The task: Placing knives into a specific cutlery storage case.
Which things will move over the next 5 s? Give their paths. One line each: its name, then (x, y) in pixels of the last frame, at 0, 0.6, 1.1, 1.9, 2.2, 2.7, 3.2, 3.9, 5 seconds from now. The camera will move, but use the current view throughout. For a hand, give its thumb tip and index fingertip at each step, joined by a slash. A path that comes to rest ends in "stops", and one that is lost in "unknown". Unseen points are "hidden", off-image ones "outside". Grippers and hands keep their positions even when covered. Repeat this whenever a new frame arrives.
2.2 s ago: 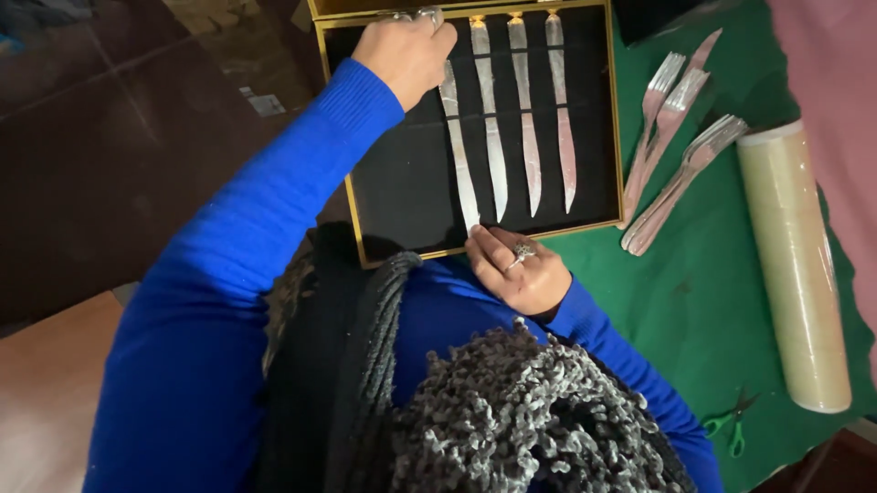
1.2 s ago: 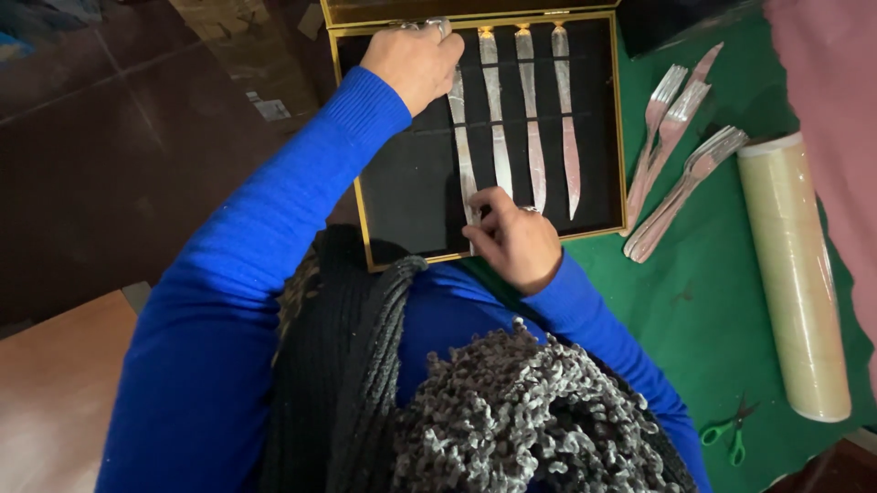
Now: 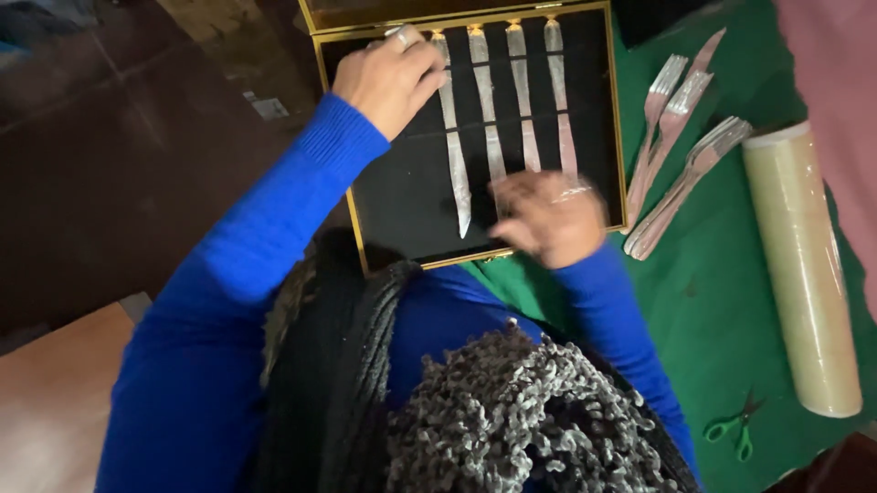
silver knife with gold tip: (676, 114) (671, 108) (679, 116) (698, 126) (777, 125) (555, 231) (448, 238) (503, 192) (444, 231)
left hand: (442, 74)/(430, 65) (392, 153)/(384, 141) (390, 145)/(380, 143) (396, 148)/(388, 138) (384, 141)/(381, 141) (392, 136)/(388, 127) (414, 128)/(412, 129) (422, 116)/(414, 116) (423, 122)/(412, 115)
right hand: (491, 230)/(501, 190) (680, 107)/(705, 92) (691, 110)/(707, 108) (699, 120)/(715, 117) (770, 143)/(774, 146) (543, 228)/(554, 203) (473, 251)/(444, 233) (525, 225)/(530, 200) (482, 273)/(453, 267)

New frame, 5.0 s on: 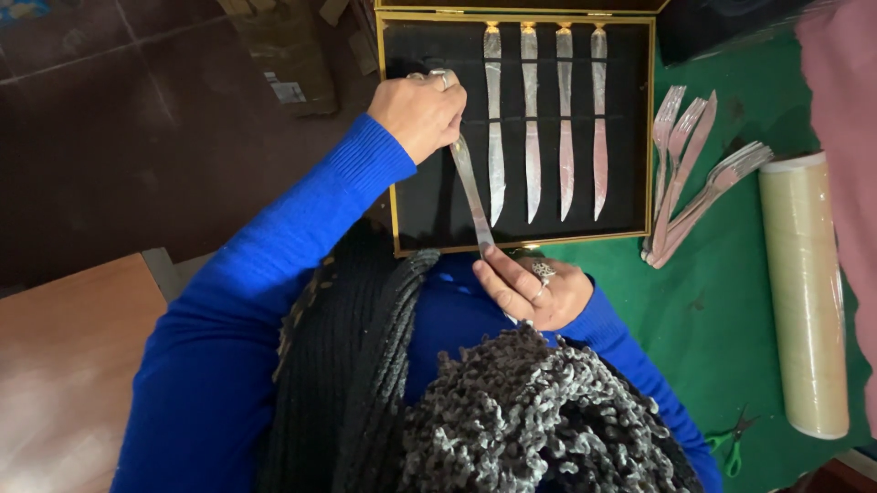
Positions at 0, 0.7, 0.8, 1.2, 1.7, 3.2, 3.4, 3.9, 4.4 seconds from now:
silver knife with gold tip: (481, 226) (466, 201) (465, 198) (455, 177) (446, 196) (447, 173) (445, 171) (439, 169) (437, 165)
left hand: (457, 118)/(447, 110) (455, 117)/(448, 97) (455, 116)/(448, 97) (451, 121)/(441, 112) (419, 78)/(416, 78) (431, 54)/(434, 53) (429, 56)/(428, 50) (426, 51)/(425, 45) (424, 60)/(425, 53)
right hand: (505, 272)/(479, 264) (488, 263)/(455, 245) (491, 270)/(453, 261) (475, 250)/(451, 244) (486, 266)/(454, 275) (469, 271)/(440, 200) (464, 271)/(436, 187) (455, 277)/(440, 206) (455, 273)/(440, 206)

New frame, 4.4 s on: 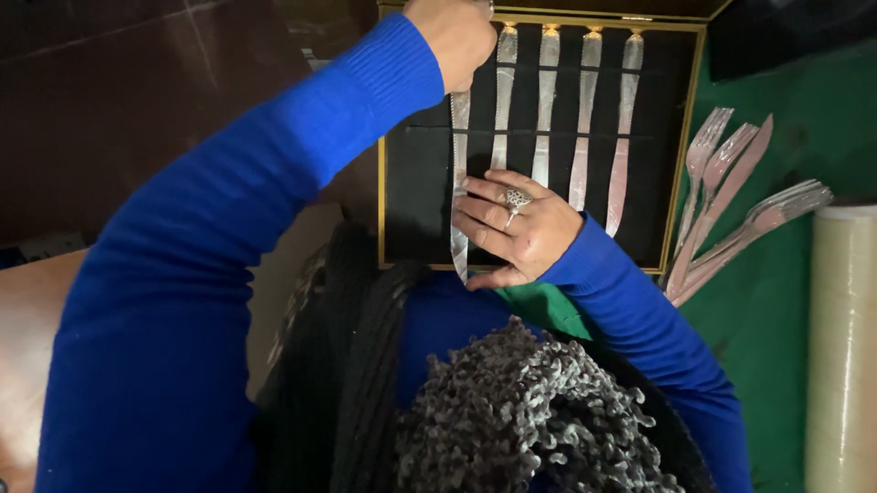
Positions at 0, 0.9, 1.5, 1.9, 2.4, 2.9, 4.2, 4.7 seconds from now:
silver knife with gold tip: (459, 173) (463, 159) (466, 159) (463, 164) (458, 153) (468, 136) stops
left hand: (457, 63)/(458, 56) (466, 60)/(457, 43) (446, 72)/(447, 56) (432, 176)/(432, 176) (442, 253)/(454, 244) (453, 238)/(457, 231) (460, 240)/(453, 139) (460, 240)/(450, 139)
right hand: (468, 283)/(459, 214) (464, 275)/(450, 229) (469, 269)/(450, 220) (474, 251)/(456, 228) (487, 236)/(463, 214) (501, 190)/(490, 161) (540, 242)/(546, 132) (566, 231)/(568, 129)

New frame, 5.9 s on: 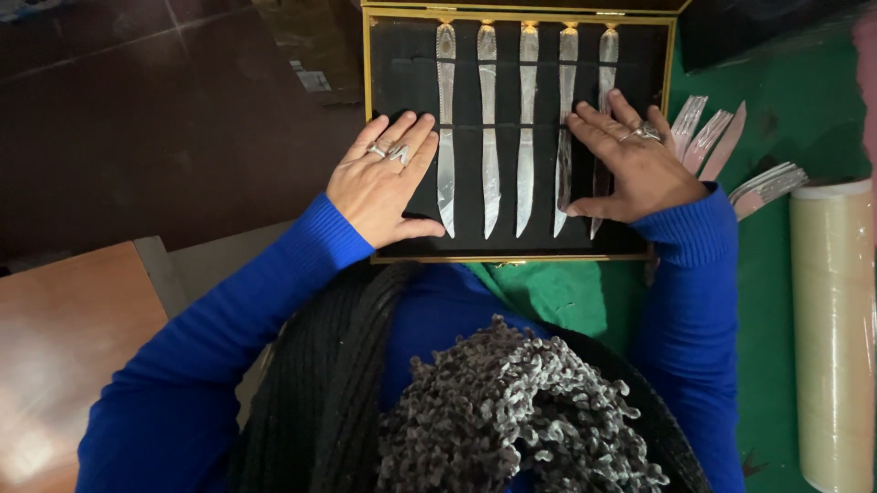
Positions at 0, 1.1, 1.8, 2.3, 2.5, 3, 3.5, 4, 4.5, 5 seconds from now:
left hand: (443, 234)/(428, 131) (445, 233)/(433, 131) (442, 231)/(429, 131) (443, 232)/(430, 132) (446, 231)/(449, 146) (467, 236)/(478, 191) (475, 226)/(478, 191) stops
right hand: (574, 216)/(573, 118) (498, 218)/(482, 205) (486, 211)/(478, 203) (511, 227)/(483, 200) (539, 230)/(526, 211) (544, 219)/(539, 194) (533, 234)/(515, 216) (528, 232)/(508, 220) (529, 226)/(511, 226) (520, 225)/(509, 225)

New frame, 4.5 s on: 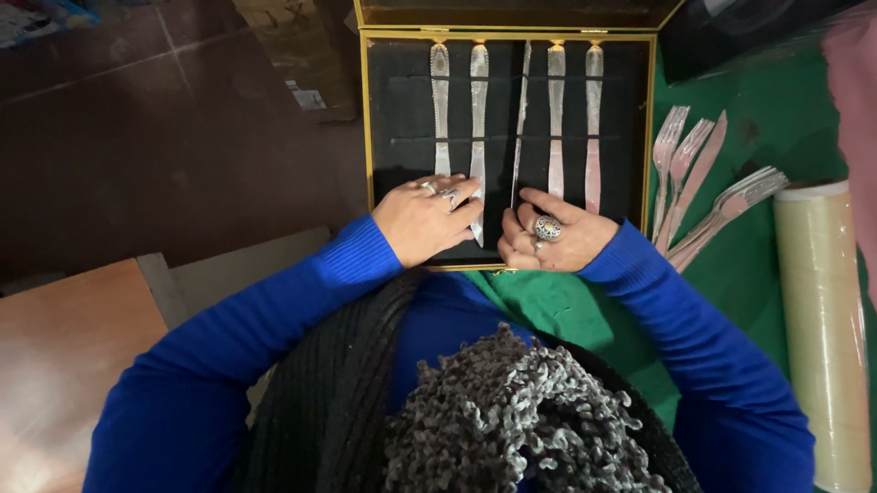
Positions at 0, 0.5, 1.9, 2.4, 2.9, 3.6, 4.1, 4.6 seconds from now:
right hand: (523, 235)/(506, 236) (514, 235)/(504, 235) (517, 244)/(505, 219) (605, 196)/(602, 176) (574, 238)/(546, 211) (571, 223)/(557, 216) (565, 220)/(560, 221) (570, 233)/(550, 207)

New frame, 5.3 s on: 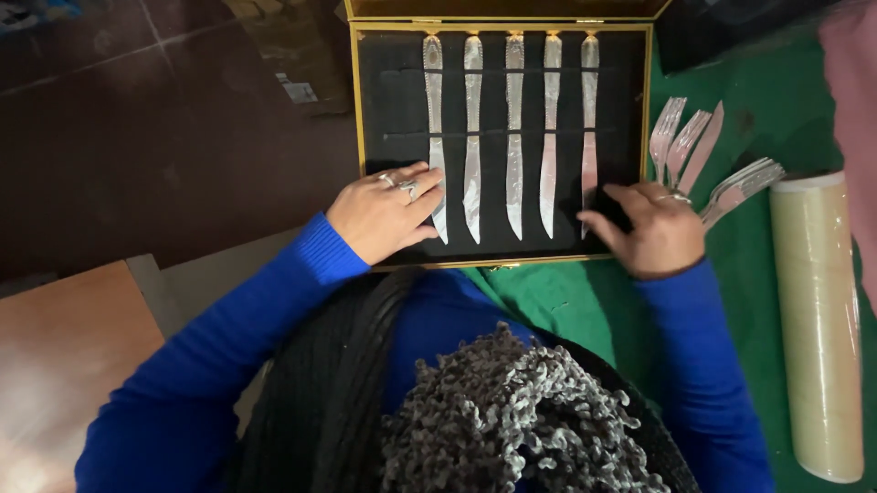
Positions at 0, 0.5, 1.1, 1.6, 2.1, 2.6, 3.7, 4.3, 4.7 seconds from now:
right hand: (588, 216)/(609, 193) (581, 196)/(599, 209) (583, 199)/(594, 203) (580, 196)/(590, 198) (578, 194)/(588, 194) (578, 198)/(585, 193) (582, 195)/(591, 192) (587, 183)/(600, 158) (592, 185)/(599, 158)

